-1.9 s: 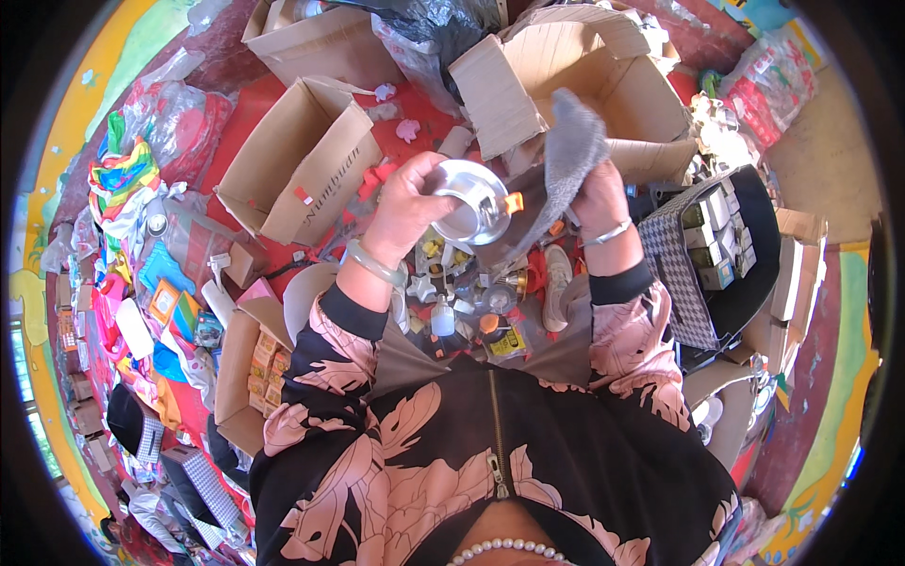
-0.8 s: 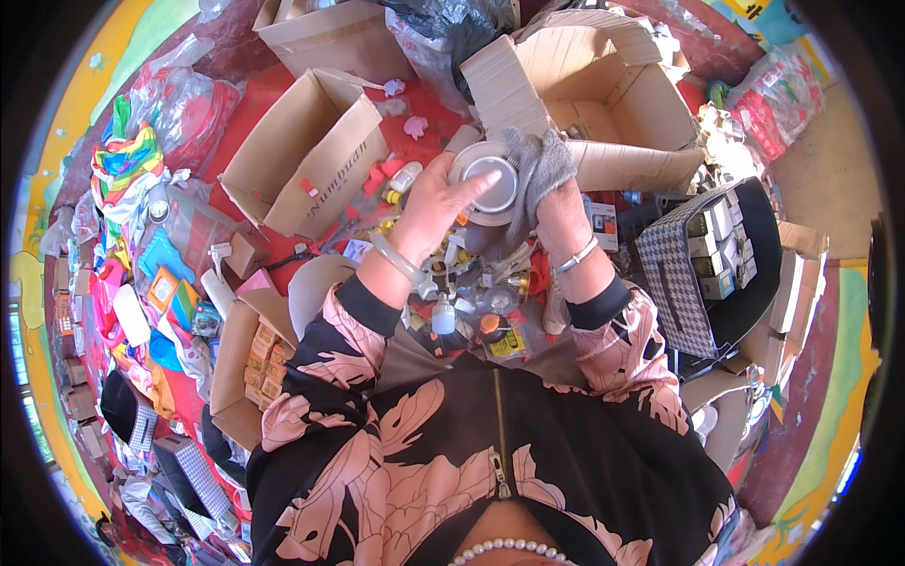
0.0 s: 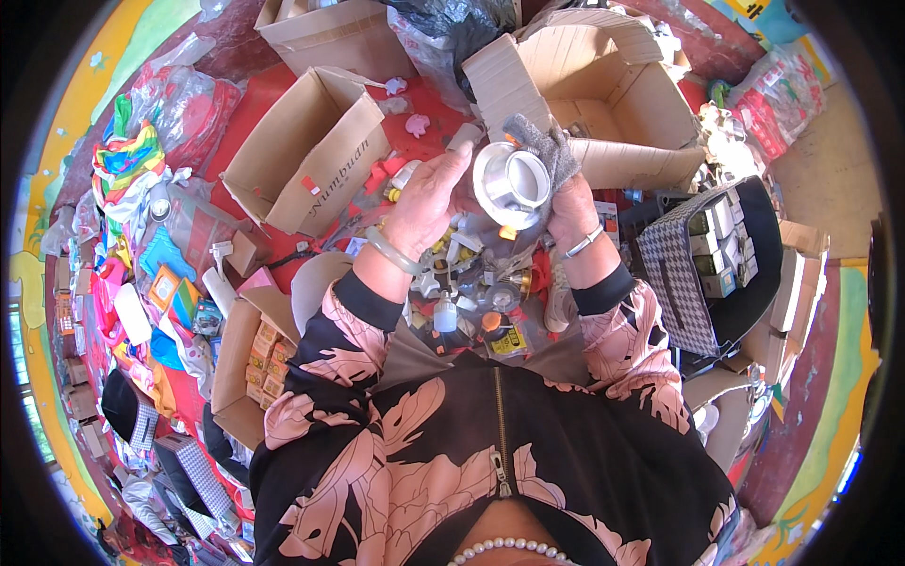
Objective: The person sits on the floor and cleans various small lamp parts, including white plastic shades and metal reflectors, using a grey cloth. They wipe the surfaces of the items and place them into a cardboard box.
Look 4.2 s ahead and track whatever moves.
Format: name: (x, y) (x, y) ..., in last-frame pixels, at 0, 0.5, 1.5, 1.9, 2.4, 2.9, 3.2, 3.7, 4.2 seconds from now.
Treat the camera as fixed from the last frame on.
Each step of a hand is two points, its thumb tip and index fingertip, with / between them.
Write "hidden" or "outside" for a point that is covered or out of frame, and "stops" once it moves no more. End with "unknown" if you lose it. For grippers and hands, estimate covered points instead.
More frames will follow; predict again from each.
small silver downlight with orange clips: (511, 184) (482, 163) (444, 182) (461, 169) (455, 158) (264, 145) (283, 167) hidden hidden
grey cloth: (546, 153) (567, 166) (560, 161) (466, 215) (489, 163) (604, 183) (602, 192) (635, 192) (599, 247)
left hand: (464, 151)/(486, 162) (447, 145)/(473, 132) (423, 147)/(469, 136) (445, 152)/(472, 145) (436, 135)/(460, 125) (259, 153)/(264, 157) (274, 176)/(273, 179) (301, 113)/(296, 119) (485, 170)/(476, 162)
right hand: (544, 143)/(528, 129) (562, 129)/(545, 134) (604, 136)/(599, 113) (472, 210)/(461, 192) (490, 172)/(487, 154) (630, 149)/(624, 141) (640, 154)/(634, 146) (688, 171)/(674, 158) (609, 248)/(595, 233)

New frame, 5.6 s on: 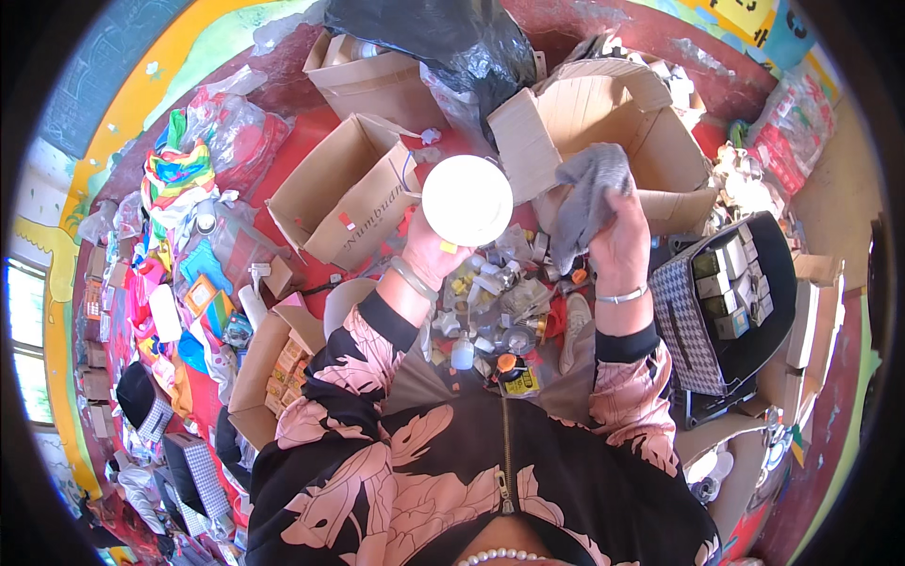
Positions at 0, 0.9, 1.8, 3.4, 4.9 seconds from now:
grey cloth: (587, 195) (596, 178) (472, 173) (552, 184) (556, 175)
white-faced downlight with blue wire: (467, 201) (437, 200) (442, 192) (432, 199) (437, 202)
left hand: (436, 185)/(472, 173) (415, 168)/(437, 163) (405, 172)/(444, 171) (405, 179)/(436, 160) (410, 182)/(440, 167)
right hand: (627, 186)/(611, 162) (635, 143)/(618, 134) (476, 185)/(474, 160) (558, 171)/(555, 151) (563, 156)/(559, 141)

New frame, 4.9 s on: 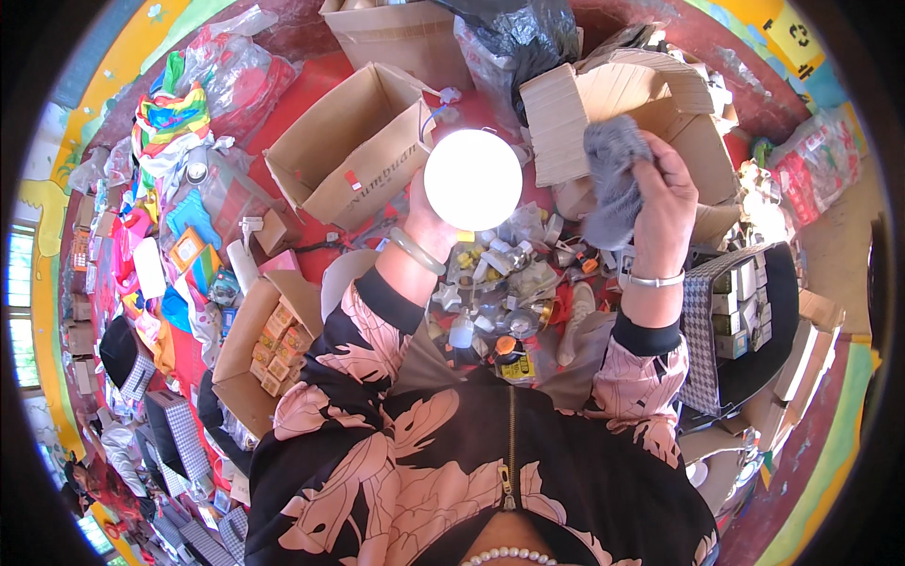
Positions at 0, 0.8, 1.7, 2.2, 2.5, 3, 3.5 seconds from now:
grey cloth: (614, 177) (533, 205) (539, 161) (522, 199) (584, 173) (501, 181) (537, 176)
white-faced downlight with blue wire: (472, 180) (489, 190) (498, 196) (490, 208) (506, 201) (477, 202) (491, 171)
left hand: (440, 150)/(477, 138) (461, 163)/(496, 152) (478, 170)/(506, 161) (485, 175)/(513, 175) (490, 168)/(517, 168) (461, 160)/(496, 158) (458, 160)/(481, 153)
right hand: (626, 159)/(624, 141) (536, 185)/(536, 168) (537, 205)/(526, 191) (524, 250)/(521, 248) (584, 168)/(582, 153) (531, 232)/(524, 231) (577, 169)/(569, 143)

